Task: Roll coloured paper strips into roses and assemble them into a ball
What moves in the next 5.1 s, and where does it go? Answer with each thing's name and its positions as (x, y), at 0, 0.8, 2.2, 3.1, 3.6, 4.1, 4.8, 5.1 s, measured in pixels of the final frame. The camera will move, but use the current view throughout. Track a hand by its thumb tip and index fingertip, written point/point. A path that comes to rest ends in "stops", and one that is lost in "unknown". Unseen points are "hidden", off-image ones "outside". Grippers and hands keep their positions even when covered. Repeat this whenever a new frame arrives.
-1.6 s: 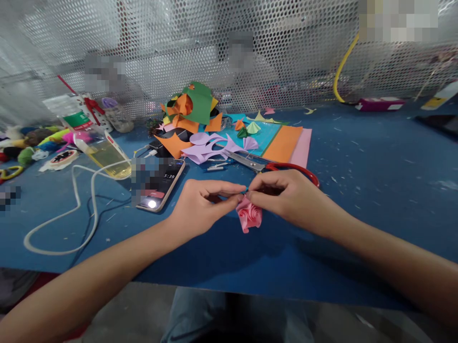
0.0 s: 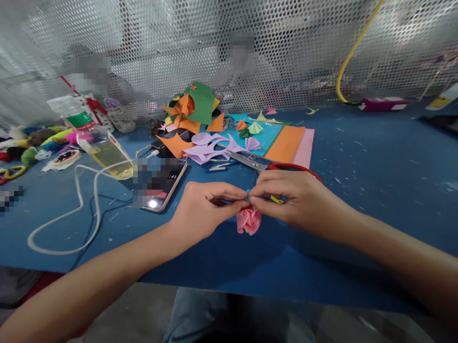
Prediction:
pink, blue and yellow paper rose cluster: (249, 210) (249, 210) (247, 205) (247, 198) (244, 197) (244, 182) (249, 176) (250, 170)
left hand: (247, 204)/(249, 198) (246, 204)/(249, 205) (250, 206)/(243, 209) (242, 202)/(243, 204) (251, 209)/(238, 210) (247, 197)/(232, 195) (242, 201)/(235, 183) (223, 174)/(224, 166)
right hand: (251, 196)/(253, 209) (252, 201)/(251, 208) (251, 205)/(252, 213) (250, 202)/(249, 203) (249, 207)/(247, 212) (262, 177)/(250, 164) (258, 176)/(244, 150) (258, 176)/(248, 146)

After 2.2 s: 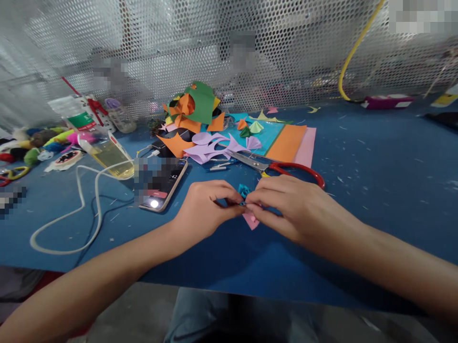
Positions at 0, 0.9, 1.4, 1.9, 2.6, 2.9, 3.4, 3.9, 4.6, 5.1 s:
pink, blue and yellow paper rose cluster: (248, 205) (247, 198) (245, 197) (245, 182) (249, 176) (250, 170) (247, 174) (252, 181) (243, 181) (243, 186)
left hand: (250, 206)/(244, 209) (243, 201)/(244, 204) (251, 209)/(238, 210) (248, 197)/(232, 195) (243, 202)/(235, 183) (223, 174)/(224, 166) (245, 197)/(233, 157) (249, 209)/(240, 199) (240, 196)/(231, 196) (243, 194)/(224, 190)
right hand: (252, 205)/(253, 213) (251, 202)/(249, 203) (250, 207)/(248, 212) (262, 177)/(250, 163) (258, 176)/(244, 149) (258, 175)/(248, 146) (253, 185)/(245, 154) (255, 174)/(245, 173) (249, 185)/(241, 179) (249, 191)/(241, 183)

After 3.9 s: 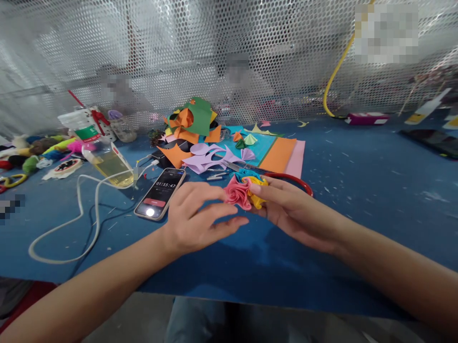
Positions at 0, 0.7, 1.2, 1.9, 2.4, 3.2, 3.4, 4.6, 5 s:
pink, blue and yellow paper rose cluster: (245, 191) (237, 192) (237, 196) (241, 195) (239, 200) (237, 213) (239, 213) (240, 216) (241, 218)
left hand: (243, 217)/(234, 208) (235, 205)/(226, 205) (237, 203)/(220, 199) (229, 199)/(235, 199) (236, 203)/(236, 203) (231, 211)/(239, 198) (232, 209)/(240, 195) (240, 214)/(252, 196) (242, 212)/(241, 212)
right hand: (246, 185)/(239, 184) (241, 195)/(236, 189) (241, 200)/(236, 193) (239, 201)/(239, 193) (232, 216)/(233, 196) (242, 208)/(241, 210) (241, 205)/(244, 209) (244, 210)/(246, 213) (246, 209)/(249, 213)

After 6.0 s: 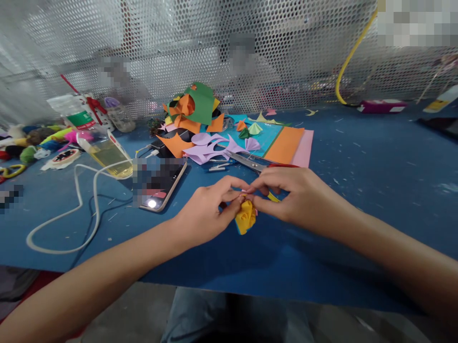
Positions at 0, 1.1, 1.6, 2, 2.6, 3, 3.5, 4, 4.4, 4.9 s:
pink, blue and yellow paper rose cluster: (246, 210) (249, 198) (251, 199) (250, 204) (247, 205) (245, 203) (246, 205) (248, 205) stops
left hand: (240, 200)/(250, 191) (245, 197)/(250, 197) (248, 199)/(253, 200) (247, 202)/(251, 204) (247, 202)/(246, 207) (244, 200)/(246, 203) (242, 198)/(246, 203) (252, 206)/(245, 207) (249, 208)/(246, 206) (251, 211)/(244, 208)
right hand: (251, 194)/(250, 195) (255, 195)/(252, 199) (254, 197)/(251, 201) (254, 199)/(250, 203) (254, 203)/(249, 206) (252, 197)/(251, 203) (251, 199)/(248, 202) (249, 204)/(249, 210) (251, 202)/(252, 205) (253, 199)/(252, 203)

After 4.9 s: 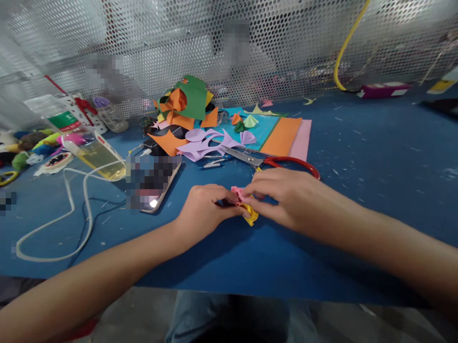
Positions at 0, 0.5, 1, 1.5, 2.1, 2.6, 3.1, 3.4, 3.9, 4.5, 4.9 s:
pink, blue and yellow paper rose cluster: (244, 205) (244, 204) (243, 201) (241, 201) (235, 205) (234, 185) (230, 176) (226, 179) (224, 180) (227, 190) (222, 186)
left hand: (247, 209)/(240, 206) (247, 210)/(236, 208) (236, 193)/(220, 200) (240, 201)/(231, 196) (240, 220)/(234, 177) (234, 201)/(229, 159) (226, 179)/(223, 156) (223, 175)/(223, 157) (228, 190)/(223, 160) (232, 194)/(227, 171) (229, 185)/(226, 172)
right hand: (248, 196)/(248, 200) (256, 204)/(242, 204) (256, 193)/(239, 188) (245, 211)/(236, 173) (245, 219)/(227, 177) (251, 167)/(241, 154) (239, 181)/(229, 177) (240, 175)/(233, 173) (233, 192)/(226, 174) (232, 188)/(228, 172) (234, 183)/(231, 169)

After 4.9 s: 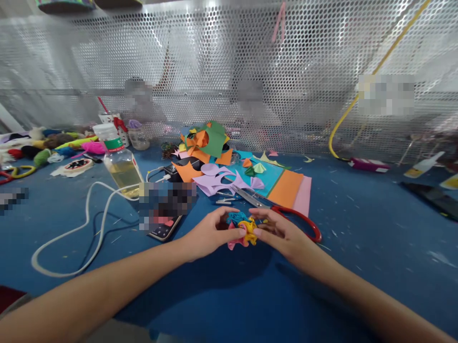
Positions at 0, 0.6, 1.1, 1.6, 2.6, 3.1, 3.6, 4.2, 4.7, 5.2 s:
pink, blue and yellow paper rose cluster: (242, 230) (237, 235) (232, 237) (233, 241) (243, 241) (243, 239) (244, 238) (234, 240) (232, 244) (231, 238)
orange paper rose: (247, 163) (247, 163) (244, 164) (241, 174) (283, 198) (269, 216) (268, 218) (262, 236) (260, 254) (247, 260)
left hand: (249, 230)/(242, 215) (244, 245)/(240, 217) (239, 231)/(236, 214) (222, 205)/(224, 194) (247, 231)/(243, 210) (251, 248)/(248, 219) (242, 249)/(255, 219) (229, 233)/(254, 221) (229, 269)/(239, 236) (229, 249)/(233, 233)
right hand: (252, 228)/(247, 213) (260, 186)/(256, 187) (240, 161)/(241, 156) (243, 179)/(237, 168) (288, 214)/(289, 192) (280, 224)/(271, 208) (280, 227)/(270, 210) (273, 242)/(259, 225) (271, 259)/(256, 244) (259, 265)/(255, 265)

